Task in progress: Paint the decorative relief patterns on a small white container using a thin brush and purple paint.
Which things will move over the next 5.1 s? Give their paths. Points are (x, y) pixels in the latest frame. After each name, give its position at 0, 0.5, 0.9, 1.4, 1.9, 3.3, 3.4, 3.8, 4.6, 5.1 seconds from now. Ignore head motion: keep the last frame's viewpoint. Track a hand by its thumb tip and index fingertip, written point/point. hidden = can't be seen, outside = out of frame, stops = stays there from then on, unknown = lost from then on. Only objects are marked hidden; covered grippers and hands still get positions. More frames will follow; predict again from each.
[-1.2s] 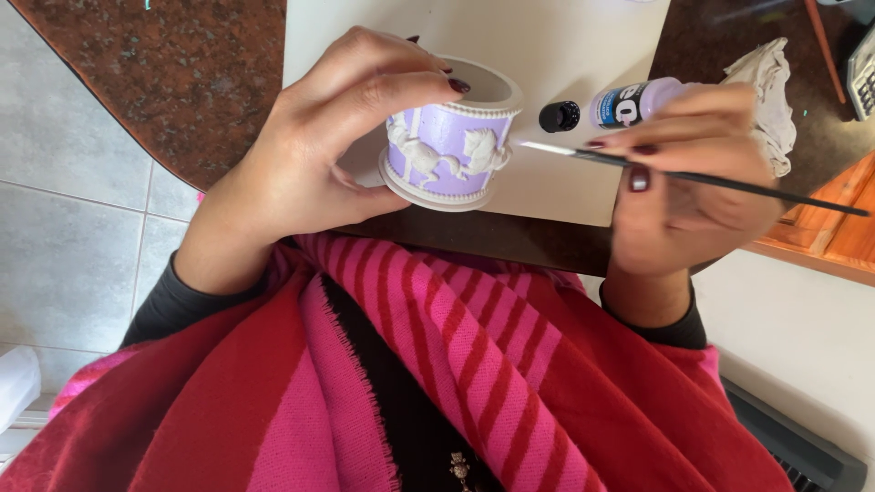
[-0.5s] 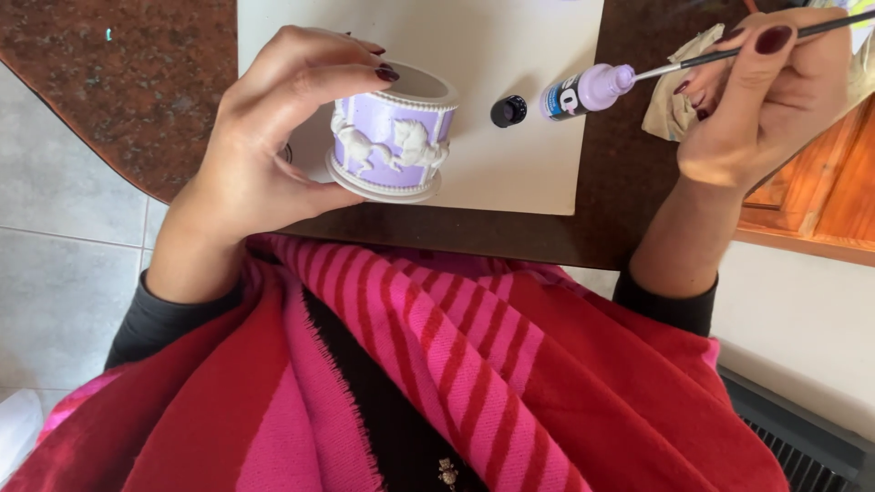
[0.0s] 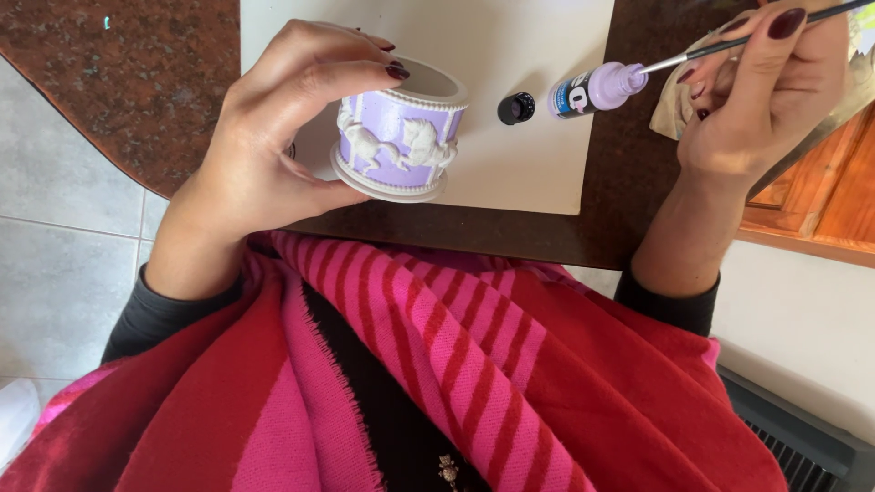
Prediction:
white and purple carousel container: (399, 131) (414, 138) (406, 123) (414, 127) stops
thin black paintbrush: (779, 27) (741, 163) (541, 228) (533, 243) (533, 243) (539, 243) (536, 241) (540, 237) (550, 245) (544, 243)
left hand: (399, 173)/(385, 86) (419, 176)/(408, 98) (419, 164)/(386, 68) (424, 171)/(393, 78) (426, 169)/(392, 87) stops
right hand: (789, 30)/(742, 36) (741, 164)/(726, 115) (510, 211)/(519, 197) (483, 199)/(501, 194) (484, 196)/(500, 194) (488, 202)/(507, 201) (487, 200)/(506, 199) (486, 198)/(504, 193) (495, 205)/(513, 201) (492, 198)/(512, 194)

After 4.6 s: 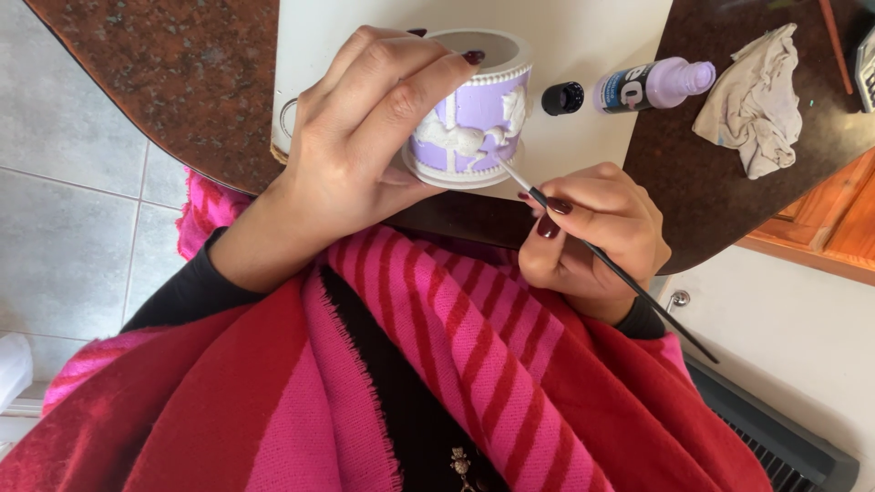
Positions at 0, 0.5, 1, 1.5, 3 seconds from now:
thin black paintbrush: (597, 253) (592, 250) (598, 245) (872, 56) (638, 224)
left hand: (471, 160)/(456, 67) (467, 159)/(453, 65) (457, 152)/(455, 60) (472, 151)/(458, 64) (480, 151)/(470, 45)
right hand: (539, 203)/(563, 202) (537, 196)/(563, 195) (545, 203)/(568, 197) (858, 72)/(873, 39) (571, 180)/(586, 186)

